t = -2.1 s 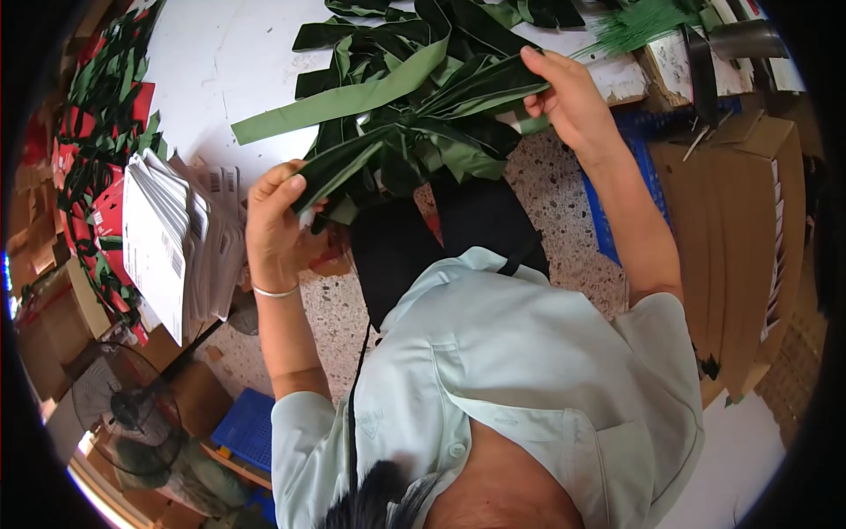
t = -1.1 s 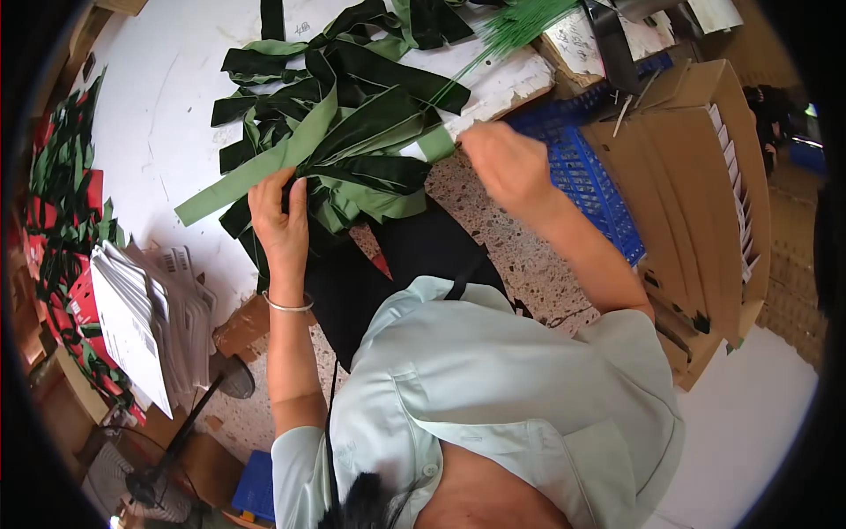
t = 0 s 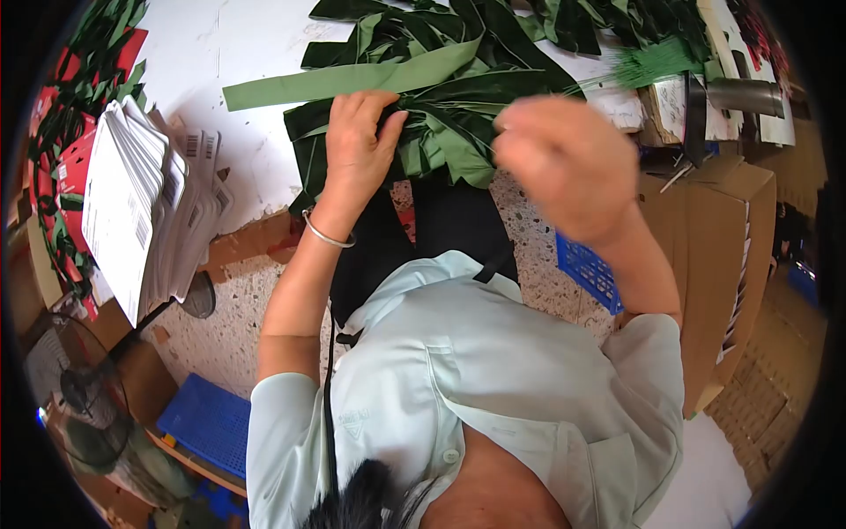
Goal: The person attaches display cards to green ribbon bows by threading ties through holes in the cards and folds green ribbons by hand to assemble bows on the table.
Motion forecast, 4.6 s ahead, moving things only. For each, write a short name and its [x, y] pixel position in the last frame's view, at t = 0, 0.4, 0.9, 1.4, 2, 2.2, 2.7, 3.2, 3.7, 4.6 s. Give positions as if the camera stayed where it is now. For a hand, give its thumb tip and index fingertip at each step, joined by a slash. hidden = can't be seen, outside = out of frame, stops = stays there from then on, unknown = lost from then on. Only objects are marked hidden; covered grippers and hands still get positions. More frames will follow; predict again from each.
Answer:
thin green twist tie: [465, 106] [416, 95] [419, 97] [421, 97] [410, 101] [411, 100] [418, 98] [395, 98] [394, 99] [394, 91]
left hand: [400, 115]/[394, 98] [396, 117]/[393, 95] [397, 121]/[394, 99] [394, 120]/[393, 99] [395, 123]/[393, 104] [395, 123]/[393, 104] [396, 124]/[393, 104] [378, 112]/[374, 102] [358, 112]/[364, 97] [362, 96]/[381, 94]
right hand: [511, 153]/[500, 145] [438, 108]/[434, 98] [446, 104]/[451, 100] [444, 104]/[450, 100] [429, 101]/[432, 97] [430, 106]/[438, 102] [438, 109]/[445, 103] [417, 105]/[422, 97] [417, 103]/[424, 96] [416, 104]/[415, 93]

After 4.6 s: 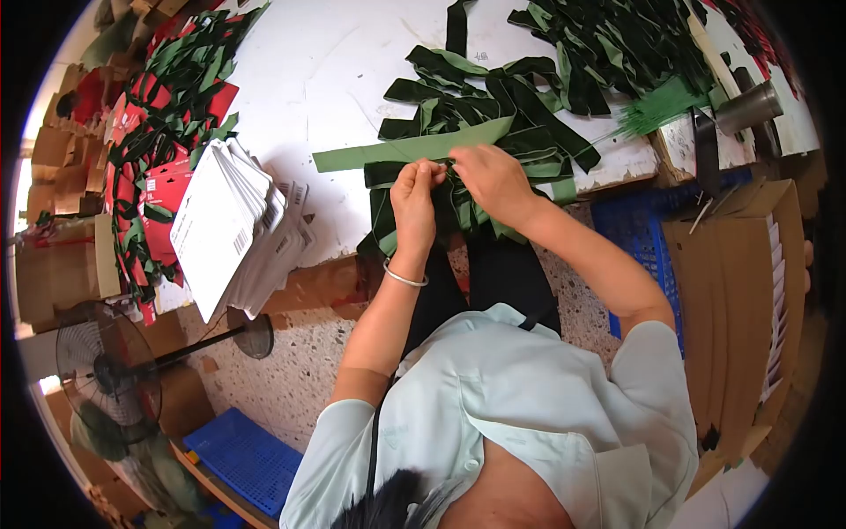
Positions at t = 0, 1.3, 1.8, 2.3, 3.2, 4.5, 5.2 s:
dark green velvet bow: [447, 172] [448, 169] [446, 177] [466, 180] [443, 182] [428, 187] [423, 188]
red display card with white back: [209, 231] [209, 231] [209, 231] [209, 231] [209, 231] [295, 144] [359, 200]
thin green twist tie: [446, 160] [463, 168] [455, 166] [444, 141] [453, 145] [379, 147] [370, 144]
left hand: [422, 164]/[437, 163] [425, 154]/[430, 156] [428, 176]/[430, 174] [460, 180]/[467, 161] [304, 244]/[277, 227] [249, 231]/[246, 200] [356, 216]/[348, 189]
right hand: [461, 169]/[460, 161] [505, 159]/[492, 173] [490, 139]/[479, 139] [444, 133]/[434, 127] [450, 140]/[442, 143] [405, 165]/[404, 164] [403, 163]/[404, 161]

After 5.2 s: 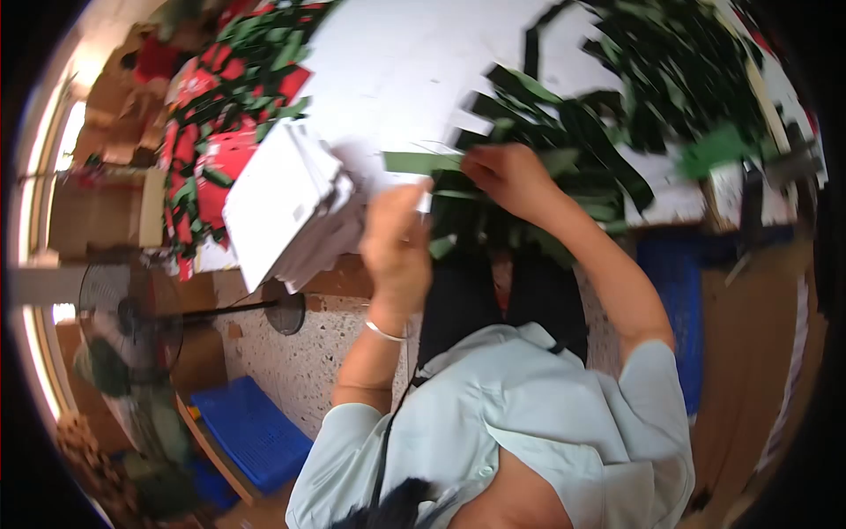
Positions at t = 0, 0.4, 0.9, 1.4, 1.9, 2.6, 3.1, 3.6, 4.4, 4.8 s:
dark green velvet bow: [482, 198] [434, 195] stops
red display card with white back: [423, 198] [508, 199] [507, 195] [505, 190] [509, 189] [510, 188] [508, 192] [511, 192] [500, 194] [501, 193]
thin green twist tie: [440, 148] [505, 192] [502, 165] [499, 137] [503, 174] [495, 180] [512, 186] [495, 190] [482, 195] [489, 192]
left hand: [420, 212]/[418, 186] [511, 266]/[527, 240] [514, 261]/[527, 236] [507, 256]/[524, 227] [496, 186]/[495, 179] [492, 189]/[499, 191] [504, 207]/[499, 205] [503, 210]/[502, 197] [500, 210]/[495, 201] [497, 209]/[492, 204]
right hand: [469, 171]/[470, 169] [567, 202]/[571, 166] [496, 198]/[502, 192] [497, 169]/[503, 166] [512, 187]/[526, 191] [502, 192]/[503, 186] [521, 194]/[527, 195] [516, 208]/[504, 194] [492, 176]/[496, 176] [509, 194]/[506, 182]

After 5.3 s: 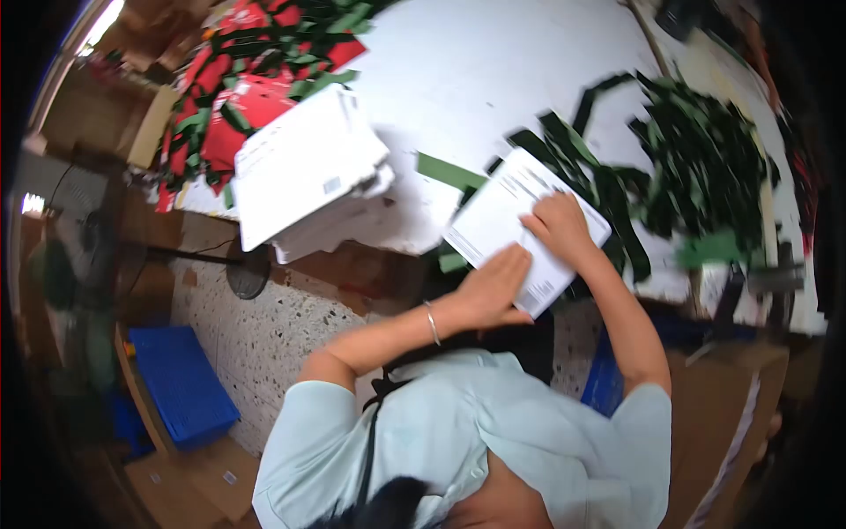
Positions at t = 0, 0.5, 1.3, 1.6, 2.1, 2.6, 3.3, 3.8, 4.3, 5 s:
dark green velvet bow: [494, 207] [526, 203] [478, 107] [514, 151] [530, 301] [527, 334] [528, 339] [519, 337] [477, 318] [426, 314]
red display card with white back: [525, 231] [509, 191] [500, 126] [515, 170] [507, 306] [497, 334] [501, 335] [495, 331] [461, 328] [412, 339]
left hand: [527, 313]/[526, 254] [467, 239]/[471, 215] [457, 194]/[470, 184] [462, 224]/[501, 215] [466, 321]/[487, 300] [468, 345]/[482, 331] [471, 346]/[488, 329] [454, 360]/[466, 350] [405, 342]/[422, 326] [386, 379]/[395, 365]
right hand: [524, 220]/[541, 224] [618, 225]/[617, 220] [474, 346]/[470, 322] [593, 265]/[609, 263] [516, 282]/[526, 272] [507, 276]/[504, 265] [504, 251]/[503, 248] [504, 218]/[500, 212] [470, 207]/[482, 203] [450, 349]/[454, 334]

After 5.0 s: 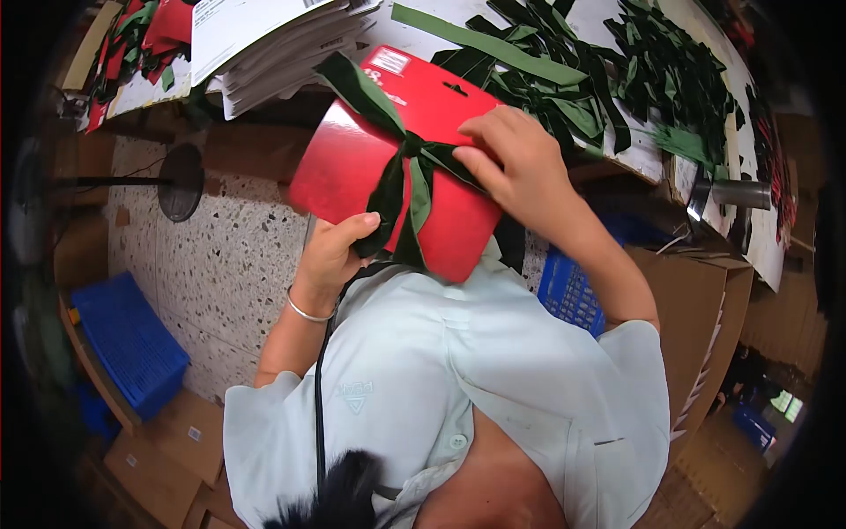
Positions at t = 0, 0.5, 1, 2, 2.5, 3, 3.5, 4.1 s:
dark green velvet bow: [411, 144] [300, 104] [196, 144] [137, 149] [136, 49] [195, 11] outside [163, 22]
red display card with white back: [403, 161] [292, 122] [221, 153] [145, 141] [146, 44] [198, 1] outside [163, 5]
left hand: [370, 219]/[378, 202] [319, 210]/[325, 173] [228, 228]/[245, 206] [145, 189]/[146, 175] [138, 81]/[141, 73] [187, 33]/[169, 45] [235, 15]/outside [183, 23]/[157, 18]
right hand: [463, 156]/[468, 134] [372, 149]/[384, 142] [378, 149]/[351, 139] outside outside outside outside outside

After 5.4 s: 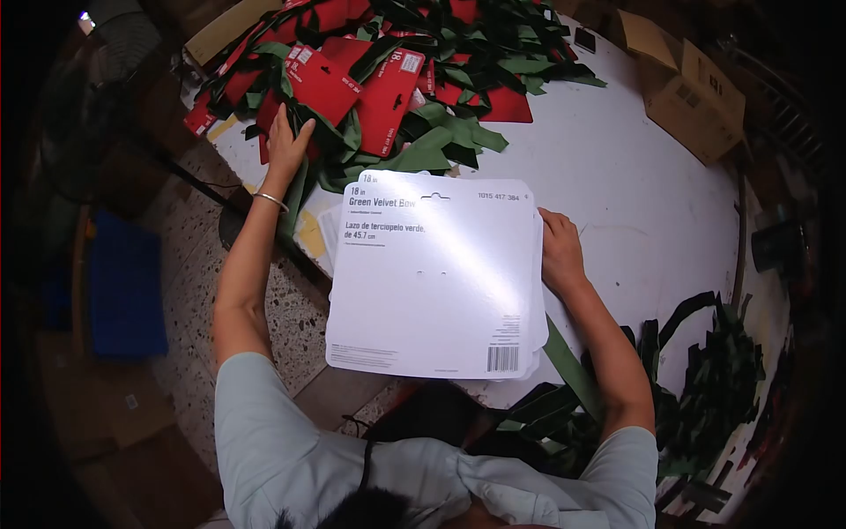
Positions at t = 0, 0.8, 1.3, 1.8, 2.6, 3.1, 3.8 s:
left hand: [310, 123]/[280, 103] [283, 176]/[289, 89] unknown
right hand: [533, 239]/[536, 219] [531, 241]/[539, 232] [587, 392]/[596, 380] [597, 449]/[606, 445] [564, 460]/[571, 452] [570, 467]/[578, 463] [579, 467]/[588, 462]

